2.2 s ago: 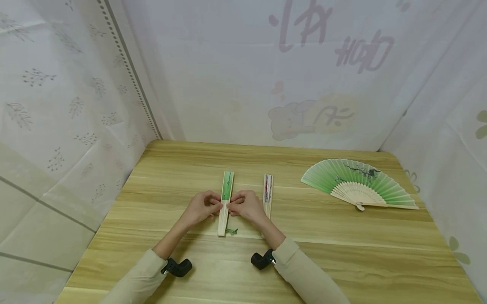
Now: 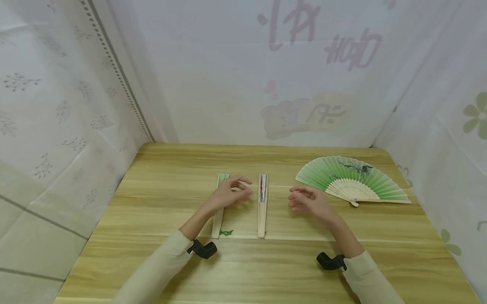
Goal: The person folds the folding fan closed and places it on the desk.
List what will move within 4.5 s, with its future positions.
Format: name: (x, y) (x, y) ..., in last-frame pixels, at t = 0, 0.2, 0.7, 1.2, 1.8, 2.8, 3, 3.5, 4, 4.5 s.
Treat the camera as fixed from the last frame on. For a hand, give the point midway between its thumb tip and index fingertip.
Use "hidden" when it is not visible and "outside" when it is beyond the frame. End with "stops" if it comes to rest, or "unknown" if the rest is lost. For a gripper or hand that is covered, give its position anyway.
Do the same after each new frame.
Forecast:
green folding fan with tree print: (352, 179) (352, 179) (352, 179) (352, 179) (352, 179) (351, 180) (352, 180) (353, 179) (344, 172) (306, 160)
left hand: (245, 188) (254, 185) (273, 179) (289, 180) (293, 180) (294, 180) (295, 181) (294, 182) (284, 174) (242, 170)
right hand: (287, 193) (300, 192) (328, 197) (354, 206) (367, 209) (358, 199) (357, 199) (358, 199) (353, 196) (316, 186)

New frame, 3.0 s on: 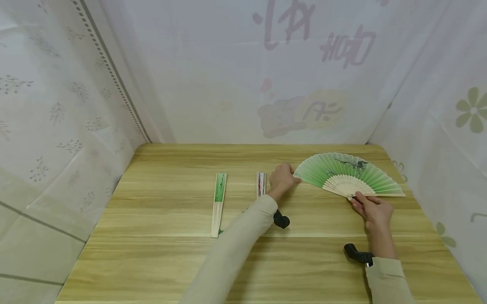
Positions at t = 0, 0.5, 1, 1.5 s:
green folding fan with tree print: (348, 176) (349, 174) (341, 168) (303, 157)
left hand: (292, 178) (292, 179) (282, 171) (240, 169)
right hand: (353, 194) (355, 194) (350, 191) (314, 183)

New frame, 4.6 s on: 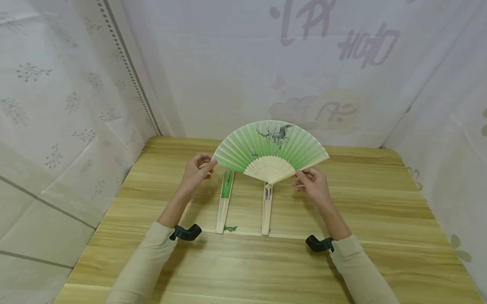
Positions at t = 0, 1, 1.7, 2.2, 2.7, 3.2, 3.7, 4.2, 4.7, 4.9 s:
left hand: (208, 160) (210, 158) (211, 157) (215, 153) (217, 151) (221, 150) (224, 147) (228, 145) (233, 143) (234, 142)
right hand: (291, 172) (287, 171) (285, 171) (284, 170) (283, 169) (282, 169) (280, 169) (278, 169) stops

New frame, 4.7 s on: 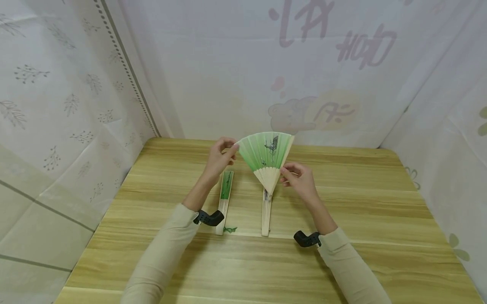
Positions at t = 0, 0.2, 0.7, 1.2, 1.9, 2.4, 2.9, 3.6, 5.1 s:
left hand: (232, 144) (233, 143) (236, 143) (238, 141) (244, 139) (247, 138) stops
right hand: (275, 169) (275, 169) (274, 170) (273, 170) (270, 170) (268, 171) (267, 170) (267, 173) (265, 177)

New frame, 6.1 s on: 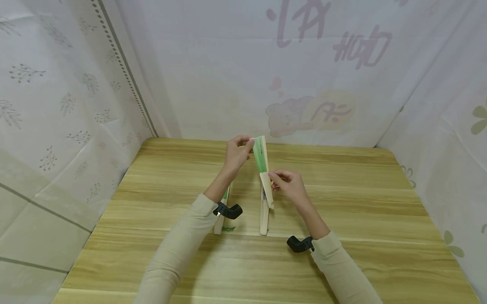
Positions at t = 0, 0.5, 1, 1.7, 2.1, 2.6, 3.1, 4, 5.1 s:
green folding fan with tree print: (263, 171) (262, 172) (264, 174) (268, 173) (268, 173) (270, 174) (274, 174) (280, 181) (309, 192)
left hand: (247, 140) (248, 141) (252, 155) (259, 167) (260, 171) (261, 172) (266, 176) (272, 183) (301, 196)
right hand: (262, 176) (260, 178) (261, 179) (264, 178) (264, 177) (266, 177) (272, 177) (279, 184) (308, 196)

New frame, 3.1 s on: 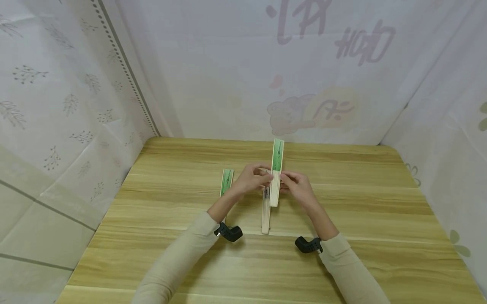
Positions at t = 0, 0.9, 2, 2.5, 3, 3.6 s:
green folding fan with tree print: (276, 172) (282, 179) (312, 190) (312, 196) stops
left hand: (267, 174) (274, 181) (303, 194) (304, 200) stops
right hand: (274, 175) (281, 182) (310, 194) (311, 199) (311, 201) (311, 204)

